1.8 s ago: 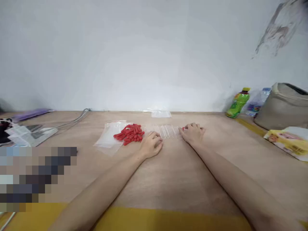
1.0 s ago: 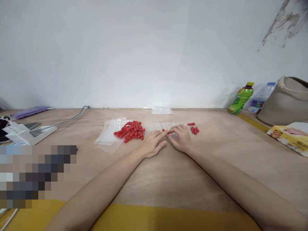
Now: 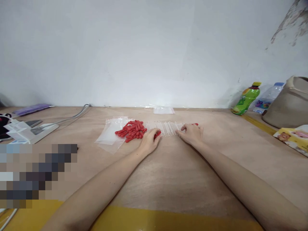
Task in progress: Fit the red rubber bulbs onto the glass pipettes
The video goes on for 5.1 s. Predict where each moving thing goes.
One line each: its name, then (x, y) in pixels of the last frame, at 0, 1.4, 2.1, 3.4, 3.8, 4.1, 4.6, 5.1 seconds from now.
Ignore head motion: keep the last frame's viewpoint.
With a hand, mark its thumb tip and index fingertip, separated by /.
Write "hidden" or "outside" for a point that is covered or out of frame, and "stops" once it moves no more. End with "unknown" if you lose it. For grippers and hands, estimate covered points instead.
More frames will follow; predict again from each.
red rubber bulb: (158, 133) (161, 133) (164, 139) (163, 137) (165, 134) (196, 114) (200, 122) (200, 122)
clear glass pipette: (179, 131) (169, 136) (171, 141) (170, 138) (172, 136) (200, 122) (203, 129) hidden
left hand: (161, 136)/(161, 133) (162, 135)/(163, 134) (165, 142)/(166, 142) (165, 140)/(165, 140) (163, 139)/(163, 131) stops
right hand: (177, 130)/(182, 132) (175, 138)/(171, 137) (175, 141)/(173, 142) (173, 139)/(173, 142) (175, 136)/(175, 138) (199, 122)/(199, 125) (203, 127)/(204, 129) (195, 127)/(196, 129)

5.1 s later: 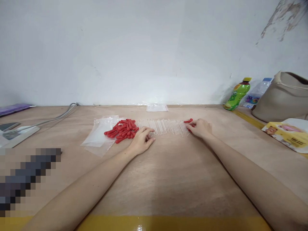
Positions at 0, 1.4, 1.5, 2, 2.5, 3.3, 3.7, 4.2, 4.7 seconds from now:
clear glass pipette: hidden hidden hidden (157, 132) (157, 133) (159, 136) (160, 137) stops
left hand: (155, 139)/(156, 132) (152, 123)/(147, 123) (153, 121)/(148, 123) (149, 136)/(154, 133) (150, 136)/(155, 134) (151, 139)/(159, 137) (152, 139)/(158, 137) (154, 139)/(155, 139) (156, 140)/(157, 140)
right hand: (188, 124)/(189, 126) (168, 136)/(163, 134) (169, 135)/(163, 133) (169, 134)/(164, 132) (169, 135)/(163, 134) (167, 137)/(164, 138) (167, 139)/(164, 139) stops

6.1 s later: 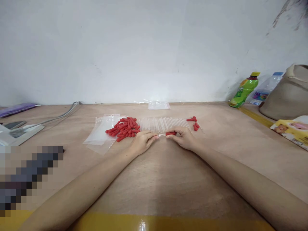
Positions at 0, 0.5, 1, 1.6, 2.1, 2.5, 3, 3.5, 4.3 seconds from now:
red rubber bulb: (170, 133) (206, 108) (198, 119) stops
red rubber bulb: (190, 119) (190, 119) (190, 119) (189, 120) (178, 122) (177, 127) (175, 128) (169, 134) (168, 138)
clear glass pipette: (161, 135) (204, 121) (202, 127) stops
clear glass pipette: hidden hidden hidden hidden hidden hidden (156, 128) (160, 135) (161, 140)
left hand: (158, 138)/(158, 137) (158, 137)/(158, 129) (158, 137)/(159, 131) (158, 137)/(159, 135) (156, 123)/(152, 123) (157, 121)/(149, 121) (156, 129)/(156, 128) (155, 138)/(158, 138) (156, 141)/(160, 142)
right hand: (167, 137)/(166, 135) (201, 109)/(201, 108) (198, 118)/(201, 117) (189, 120)/(189, 120) (178, 125)/(177, 124) (175, 129)/(174, 129) (174, 131)/(170, 129) (169, 137)/(164, 136) (168, 141)/(165, 143)

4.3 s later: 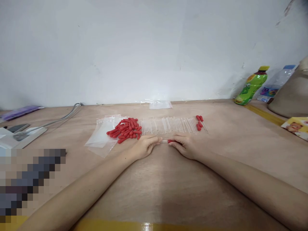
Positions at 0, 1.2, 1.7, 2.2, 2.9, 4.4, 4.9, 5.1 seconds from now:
red rubber bulb: (171, 141) (173, 140) (171, 142) (181, 120) (198, 115) (223, 119) (225, 113) (228, 117)
clear glass pipette: (163, 141) (161, 140) (161, 141) (166, 129) hidden hidden (227, 133) (227, 133)
clear glass pipette: hidden hidden hidden hidden hidden (159, 123) (157, 131) (158, 131)
left hand: (158, 143)/(162, 143) (157, 142)/(160, 142) (158, 142)/(160, 142) (159, 142)/(159, 132) (157, 139)/(159, 132) (155, 127)/(154, 128) (150, 133)/(154, 133) (151, 133)/(154, 133)
right hand: (171, 142)/(168, 144) (171, 142)/(169, 144) (169, 144)/(167, 145) (176, 121)/(175, 117) (190, 117)/(192, 113) (200, 126)/(203, 127) (226, 114)/(226, 112) (229, 119)/(227, 119)

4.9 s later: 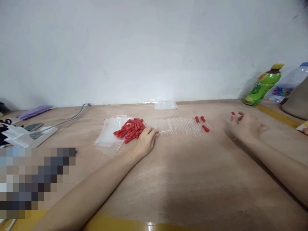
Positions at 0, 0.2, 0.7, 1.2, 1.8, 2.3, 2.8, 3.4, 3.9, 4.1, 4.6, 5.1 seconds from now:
red rubber bulb: (233, 114) (237, 119) (206, 114) (207, 120) stops
red rubber bulb: hidden hidden hidden (174, 132) (178, 136) (177, 140) (178, 136) (178, 137) (200, 100) (204, 103) (200, 118) (203, 119)
clear glass pipette: (235, 135) (235, 135) (211, 124) (210, 129) (210, 129) (210, 129) (210, 129) (210, 129) hidden hidden hidden hidden
clear glass pipette: (163, 132) (164, 132) (164, 132) (164, 132) (167, 136) (168, 139) (167, 136) (168, 137) (188, 110) (201, 117) (202, 126) hidden
left hand: (156, 134)/(159, 134) (156, 134)/(160, 134) (156, 134)/(159, 134) (156, 134)/(161, 133) (156, 138)/(166, 136) (159, 139)/(167, 138) (162, 137)/(163, 137) (163, 139)/(165, 138) (158, 131)/(159, 125) (160, 132)/(161, 128) stops
right hand: (234, 115)/(235, 113) (238, 120)/(235, 121) (205, 117)/(204, 114) (176, 135)/(170, 133) (175, 137)/(172, 138) (176, 142)/(173, 141) (177, 138)/(175, 139) (175, 139)/(173, 139) (195, 100)/(193, 98) (200, 104)/(201, 100) (198, 115)/(201, 114) (206, 128)/(211, 130)

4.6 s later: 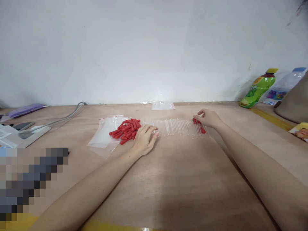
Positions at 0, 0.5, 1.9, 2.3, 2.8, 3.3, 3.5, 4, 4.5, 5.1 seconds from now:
red rubber bulb: (203, 130) (205, 131) (182, 136) (184, 134) (179, 140) (179, 142) (178, 144) (182, 139) (181, 142) (186, 132)
clear glass pipette: hidden hidden hidden (165, 128) (166, 137) (169, 141) (169, 143) (169, 139) (169, 142) (171, 136)
left hand: (158, 134)/(158, 130) (158, 134)/(158, 131) (168, 123)/(162, 123) (165, 128)/(164, 128) (160, 141)/(165, 139) (160, 143)/(168, 142) (160, 143)/(168, 143) (163, 142)/(165, 138) (164, 144)/(167, 142) (164, 140)/(164, 129)
right hand: (195, 116)/(198, 116) (203, 129)/(207, 131) (180, 136)/(177, 135) (181, 135)/(178, 131) (177, 141)/(171, 138) (177, 142)/(172, 143) (177, 144)/(172, 145) (179, 140)/(176, 140) (177, 144)/(175, 143) (181, 130)/(182, 124)

